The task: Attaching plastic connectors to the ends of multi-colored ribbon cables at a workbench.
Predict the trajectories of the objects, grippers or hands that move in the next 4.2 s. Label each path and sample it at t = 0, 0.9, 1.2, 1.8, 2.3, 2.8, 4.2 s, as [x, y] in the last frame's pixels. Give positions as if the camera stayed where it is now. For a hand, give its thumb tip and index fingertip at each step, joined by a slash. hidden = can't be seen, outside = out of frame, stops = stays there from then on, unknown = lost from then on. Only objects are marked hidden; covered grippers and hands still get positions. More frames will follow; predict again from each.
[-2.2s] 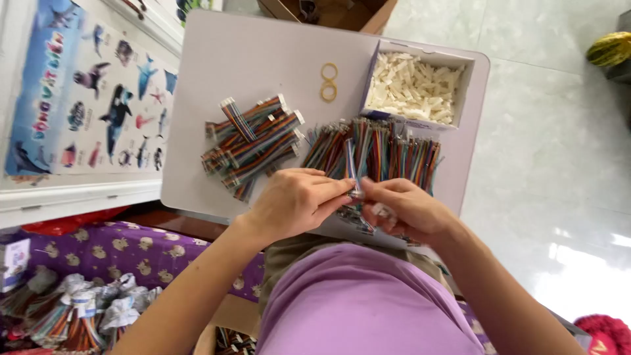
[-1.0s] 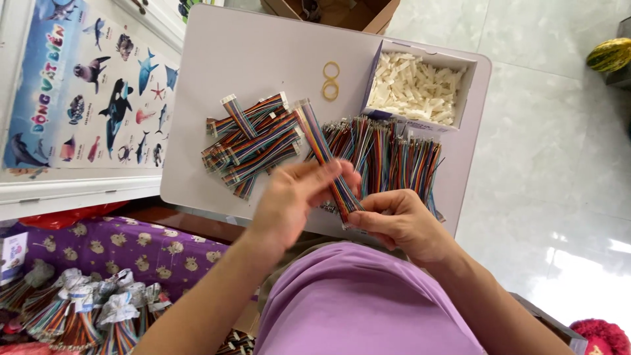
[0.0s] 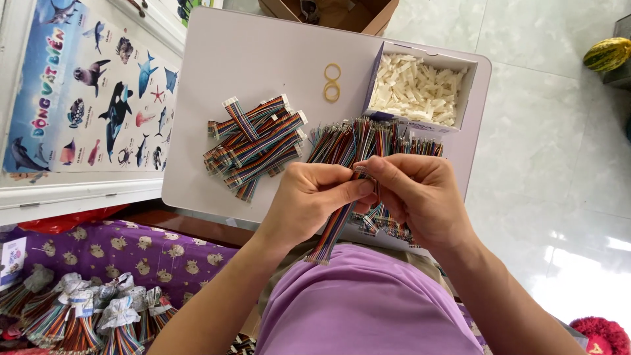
multi-colored ribbon cable: [338, 217] [324, 222] [335, 232] [315, 226] [311, 221] [312, 219] [312, 209]
left hand: [364, 184]/[370, 188] [354, 198]/[361, 204] [367, 209]/[374, 215] [355, 205]/[356, 219] [355, 203]/[351, 218] [357, 204]/[353, 217] [357, 198]/[355, 205]
right hand: [377, 163]/[361, 174] [383, 186]/[370, 193] [376, 190]/[362, 186] [383, 197]/[371, 191] [383, 194]/[370, 186] [383, 194]/[371, 186] [366, 194]/[364, 190]

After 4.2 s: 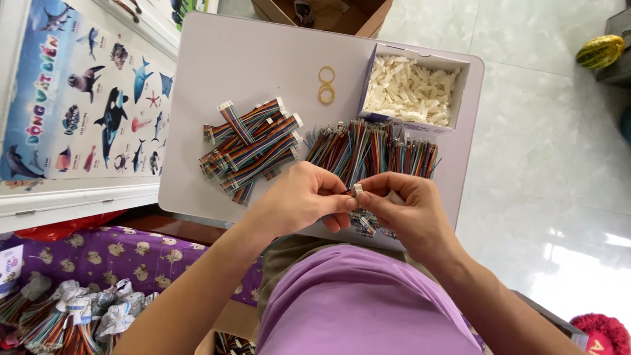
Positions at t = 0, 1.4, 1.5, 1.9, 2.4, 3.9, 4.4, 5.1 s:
multi-colored ribbon cable: [308, 212] [289, 169] [250, 139] stops
multi-colored ribbon cable: hidden hidden hidden hidden [362, 168] [352, 220] [356, 222] [349, 225]
white plastic connector: [358, 191] [329, 146] [280, 108] stops
left hand: [352, 200]/[351, 207] [319, 161]/[320, 155] [289, 126]/[290, 124] [347, 212]/[348, 177] [349, 197]/[344, 189] [369, 195]/[379, 197] [375, 199]/[384, 201] [370, 200]/[377, 203]
right hand: [362, 196]/[360, 191] [372, 162]/[364, 161] [403, 144]/[390, 155] [401, 155]/[388, 166] [368, 195]/[368, 210] [395, 149]/[400, 184] [392, 148]/[379, 166] [386, 149]/[367, 171]

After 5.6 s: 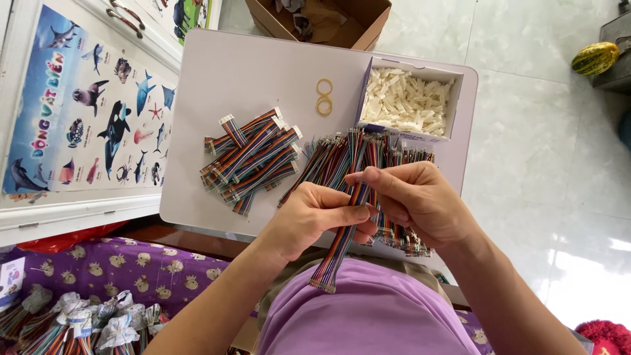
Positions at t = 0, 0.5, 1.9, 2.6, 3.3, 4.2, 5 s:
multi-colored ribbon cable: [343, 234] [337, 227] [317, 225] [319, 235] [307, 245] [302, 235] [308, 212]
white plastic connector: hidden hidden [371, 185] [374, 213] [363, 212] [357, 206] [357, 194]
left hand: [363, 211]/[371, 212] [355, 204]/[365, 206] [341, 188]/[352, 190] [346, 209]/[356, 211] [348, 221]/[354, 229] [347, 214]/[349, 223] [345, 206]/[348, 218]
right hand: [374, 169]/[354, 183] [392, 163]/[362, 182] [380, 185]/[361, 160] [371, 190]/[351, 190] [378, 209]/[364, 202] [364, 209]/[357, 204] [361, 198]/[356, 194]

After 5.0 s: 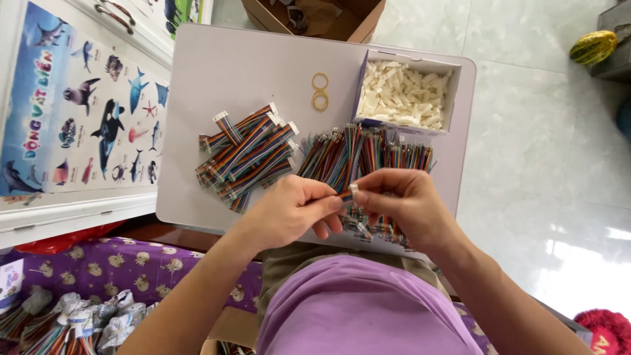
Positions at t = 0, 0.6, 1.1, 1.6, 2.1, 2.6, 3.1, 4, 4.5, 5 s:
multi-colored ribbon cable: [304, 212] [306, 213] [227, 142] [222, 136] stops
multi-colored ribbon cable: hidden hidden hidden hidden [372, 150] [329, 175] [345, 224] [339, 227] [338, 230] [328, 236]
white plastic connector: [354, 192] [352, 190] [305, 159] [256, 128] stops
left hand: [343, 203]/[346, 215] [343, 198]/[337, 210] [277, 151]/[270, 130] [375, 216]/[365, 204] [360, 211]/[364, 181] [324, 147]/[340, 151] [365, 193]/[374, 195] [364, 199]/[374, 199] [360, 190]/[372, 200] [353, 210]/[362, 217]
right hand: [358, 195]/[354, 191] [358, 193]/[353, 189] [406, 161]/[398, 170] [399, 182]/[395, 188] [377, 206]/[370, 215] [351, 231]/[355, 244] [377, 161]/[363, 177] [373, 163]/[356, 181] [372, 165]/[355, 176] [380, 184]/[365, 174]

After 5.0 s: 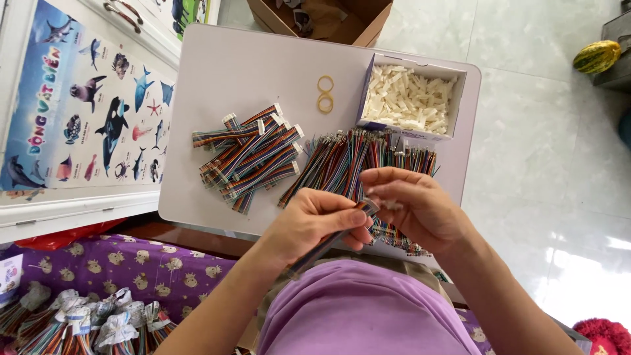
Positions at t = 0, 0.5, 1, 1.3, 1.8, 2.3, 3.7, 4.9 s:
multi-colored ribbon cable: [330, 238] [329, 231] [325, 233] [309, 240] [309, 240] [309, 234] [312, 239] [310, 219]
white plastic connector: hidden hidden hidden [369, 216] [370, 211] [366, 207] [360, 202] [354, 199]
left hand: [357, 213]/[365, 220] [355, 206]/[364, 212] [354, 212]/[362, 216] [353, 219]/[355, 232] [355, 219]/[355, 232] [357, 216]/[356, 226] [358, 213]/[358, 221] [349, 210]/[338, 223]
right hand: [383, 187]/[368, 177] [380, 196]/[365, 174] [376, 212]/[365, 200] [383, 210]/[368, 203] [383, 205]/[368, 197] [380, 202]/[366, 197] [363, 204]/[361, 200] [361, 200]/[356, 198]

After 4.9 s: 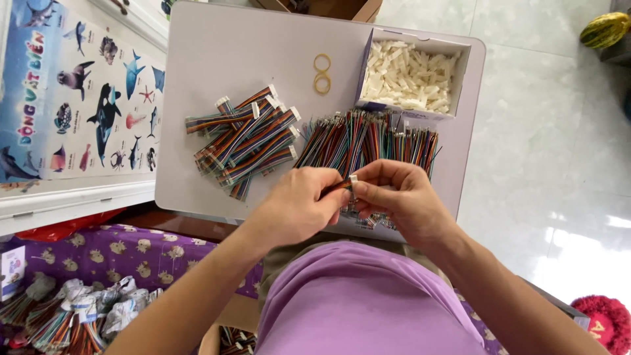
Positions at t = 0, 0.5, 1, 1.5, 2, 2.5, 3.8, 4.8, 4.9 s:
multi-colored ribbon cable: [308, 204] [212, 117] stops
multi-colored ribbon cable: hidden hidden [392, 169] [370, 133] [334, 161] [340, 197] [318, 204] [308, 227] [308, 223]
white plastic connector: [353, 183] [238, 88] stops
white plastic connector: hidden hidden hidden hidden hidden hidden [372, 176] [368, 196] [367, 196]
left hand: [349, 195]/[337, 208] [341, 167]/[338, 145] [371, 184]/[374, 175] [359, 194]/[364, 175] [336, 136]/[351, 136] [357, 155]/[369, 160] [339, 169]/[352, 174] [350, 208]/[353, 218] [353, 205]/[356, 215]
right hand: [360, 185]/[355, 182] [450, 148]/[440, 156] [409, 183]/[403, 205] [378, 189]/[372, 206] [349, 219]/[360, 236] [374, 183]/[363, 191] [376, 177]/[359, 143] [380, 193]/[365, 187] [380, 195]/[363, 185]

